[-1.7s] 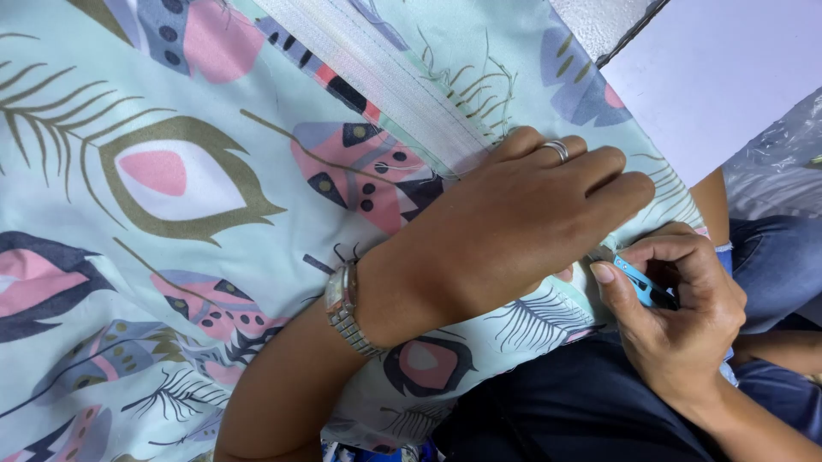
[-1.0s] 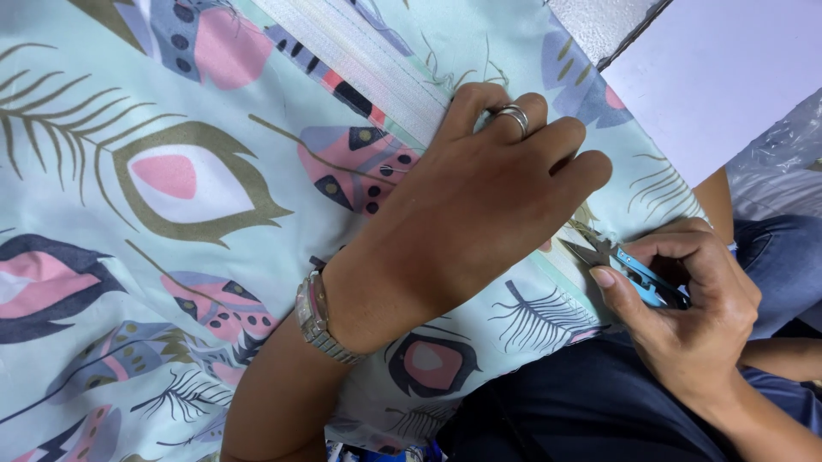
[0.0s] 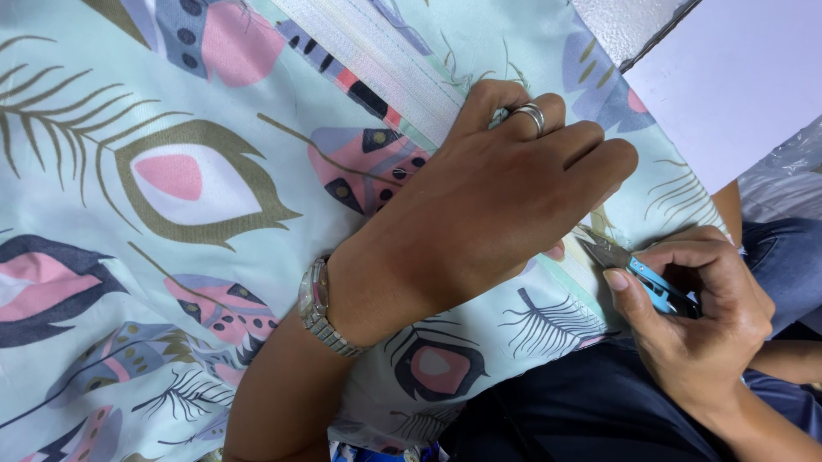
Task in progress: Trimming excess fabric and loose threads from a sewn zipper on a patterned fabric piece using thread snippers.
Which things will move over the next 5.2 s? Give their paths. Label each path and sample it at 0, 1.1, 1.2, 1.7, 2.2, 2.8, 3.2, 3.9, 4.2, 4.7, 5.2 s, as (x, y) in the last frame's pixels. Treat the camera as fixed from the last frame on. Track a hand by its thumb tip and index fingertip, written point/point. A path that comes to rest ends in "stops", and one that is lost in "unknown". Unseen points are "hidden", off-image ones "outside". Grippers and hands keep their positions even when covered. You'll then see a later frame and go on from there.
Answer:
blue thread snippers: (635, 269) (635, 268) (633, 265) (622, 254) (623, 252) (620, 248) (619, 252) (613, 240) (612, 238) (627, 241) (624, 267)
mint feather-print fabric with zipper: (308, 199) (306, 199) (305, 200) (306, 200) (308, 199) (305, 198) (303, 196) (305, 198) (306, 197) (298, 198) (273, 138)
left hand: (517, 186)/(573, 199) (503, 201)/(573, 197) (512, 206)/(576, 195) (507, 188)/(572, 193) (529, 196)/(560, 186) (486, 160)/(525, 198) (491, 157)/(522, 196) (494, 164)/(545, 174) (499, 155)/(545, 174) (494, 171)/(496, 165) (512, 159)/(531, 161)
right hand: (612, 267)/(650, 265) (608, 252)/(644, 258) (606, 258)/(644, 256) (588, 243)/(630, 243) (594, 243)/(633, 242) (593, 243)/(634, 242) (597, 248)/(637, 246) (585, 231)/(626, 228) (584, 229)/(624, 226) (607, 247)/(650, 237) (617, 279)/(633, 288)

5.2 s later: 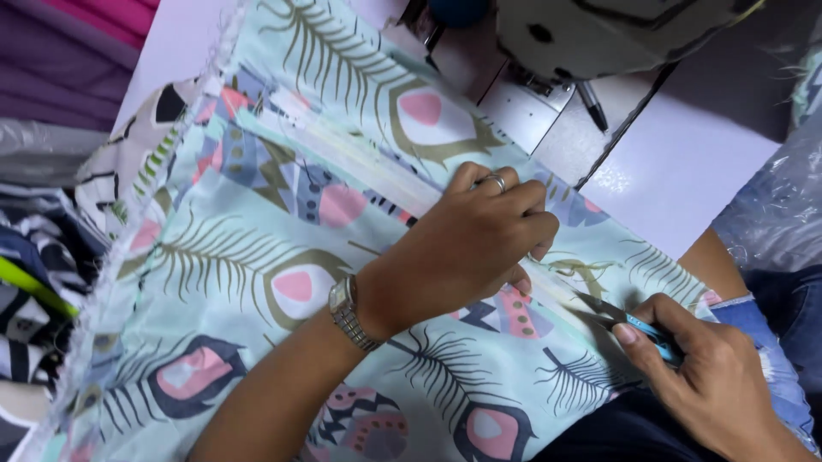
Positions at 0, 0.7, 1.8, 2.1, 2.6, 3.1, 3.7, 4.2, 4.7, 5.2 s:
blue thread snippers: (629, 323) (612, 323) (589, 308) (583, 302) (578, 296) (588, 293) (582, 292) (585, 295) (577, 290) (574, 288)
mint feather-print fabric with zipper: (360, 257) (353, 253) (340, 252) (340, 251) (342, 251) (329, 245) stops
left hand: (515, 252)/(525, 254) (519, 257)/(530, 282) (461, 220)/(494, 247) (459, 219)/(494, 245) (469, 219)/(499, 240) (452, 206)/(450, 247) (445, 205)/(449, 246) (443, 205)/(446, 246) stops
right hand: (625, 333)/(642, 341) (602, 328)/(621, 350) (582, 312)/(598, 333) (572, 307)/(587, 325) (563, 302)/(582, 319) (579, 300)/(594, 317) (572, 298)/(586, 316) (576, 302)/(592, 320) (569, 294)/(584, 319) (562, 293)/(584, 314)

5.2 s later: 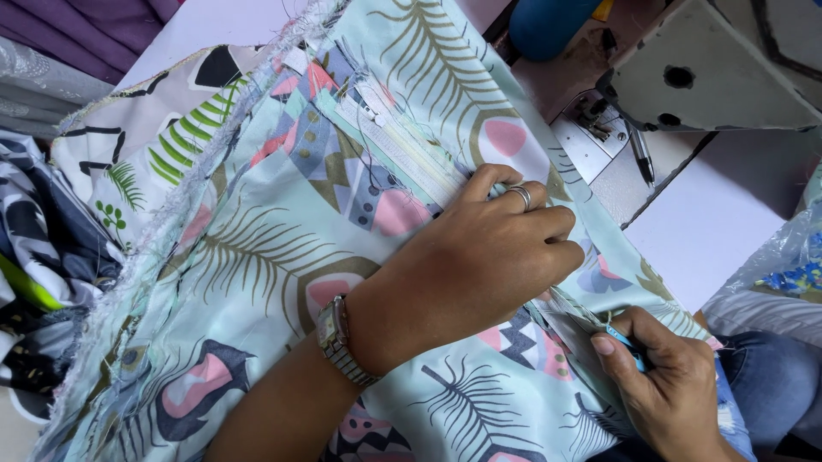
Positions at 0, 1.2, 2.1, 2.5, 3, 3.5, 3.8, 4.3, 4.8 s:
blue thread snippers: (613, 332) (606, 327) (610, 321) (608, 318) (597, 310) (596, 310) (598, 308) (592, 306) (591, 304)
mint feather-print fabric with zipper: (385, 257) (385, 257) (380, 253) (379, 255) (374, 252) (375, 249) stops
left hand: (528, 234)/(525, 279) (533, 242)/(530, 279) (534, 221)/(545, 265) (537, 226)/(551, 254) (513, 224)/(551, 239) (521, 240)/(546, 243) (528, 241)/(550, 243) (516, 251)/(555, 244) (524, 280)/(562, 236)
right hand: (602, 337)/(618, 360) (596, 332)/(612, 351) (597, 323)/(614, 342) (598, 318)/(615, 342) (586, 314)/(601, 329) (584, 316)/(600, 328) (590, 310)/(598, 331) (580, 311)/(596, 328) (580, 307)/(593, 327)

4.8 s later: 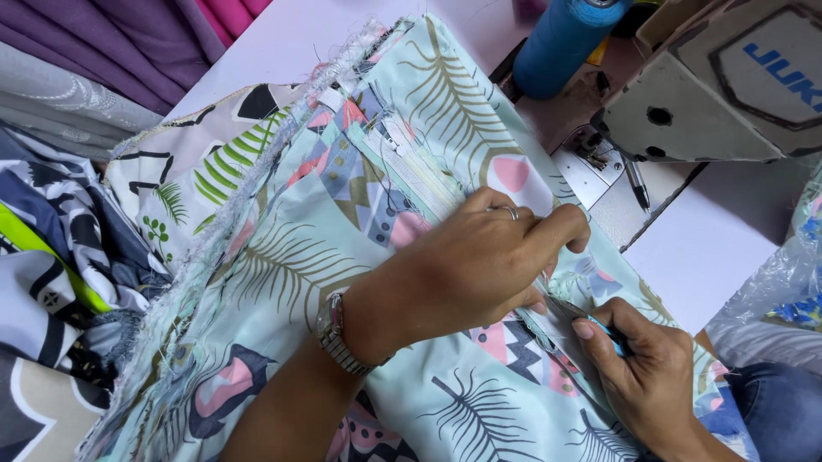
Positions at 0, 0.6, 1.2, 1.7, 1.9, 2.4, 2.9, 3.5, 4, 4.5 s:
blue thread snippers: (593, 322) (583, 317) (576, 311) (571, 306) (567, 301) (570, 302) (558, 285) (549, 279) (540, 272) (529, 261)
mint feather-print fabric with zipper: (389, 259) (413, 331) (415, 332) (415, 320) (412, 320) (410, 319) (403, 311) (401, 310) (402, 309) (397, 301)
left hand: (529, 295)/(563, 254) (517, 289)/(522, 267) (531, 293)/(517, 280) (507, 267)/(504, 257) (509, 271)/(498, 260) (512, 277)/(502, 263) (487, 259)/(488, 243) (490, 260)/(483, 244) (491, 270)/(486, 241) (468, 242)/(464, 232)
right hand: (583, 324)/(596, 345) (573, 320)/(591, 339) (569, 316)/(581, 332) (561, 310)/(572, 323) (556, 304)/(576, 321) (562, 307)/(575, 326) (547, 290)/(572, 315) (551, 286)/(558, 315) (539, 277)/(555, 309) (524, 270)/(548, 296)

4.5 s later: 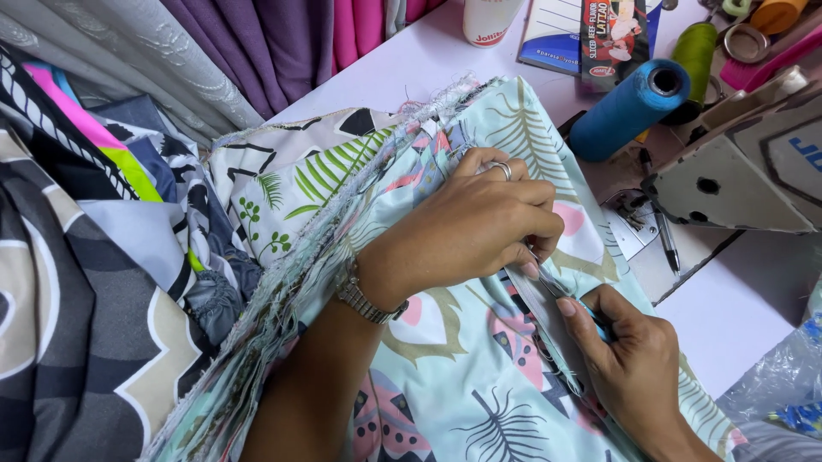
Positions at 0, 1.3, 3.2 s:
blue thread snippers: (572, 298) (576, 298) (654, 379)
mint feather-print fabric with zipper: (456, 311) (449, 310) (553, 375)
left hand: (526, 269)/(530, 257) (518, 242)/(499, 238) (483, 334)/(456, 297)
right hand: (567, 305)/(586, 333) (566, 298)/(582, 329) (663, 384)/(643, 353)

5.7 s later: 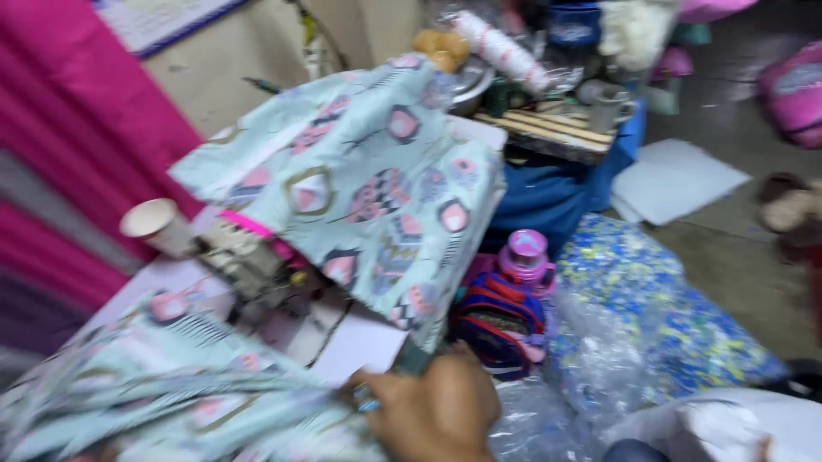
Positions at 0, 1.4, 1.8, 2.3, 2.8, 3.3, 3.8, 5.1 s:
blue thread snippers: (365, 399) (359, 368) (367, 379) (365, 386) (368, 376) (361, 378) (345, 381) (339, 383)
mint feather-print fabric with zipper: hidden (260, 401) (264, 389) (272, 407) (278, 414) (273, 414) stops
right hand: (372, 413)/(349, 381) (347, 379)/(353, 365) (360, 384)/(361, 377) (357, 405)/(365, 377) (361, 395)/(372, 369) (354, 399)/(365, 369) (337, 402)/(346, 375) (328, 401)/(341, 376)

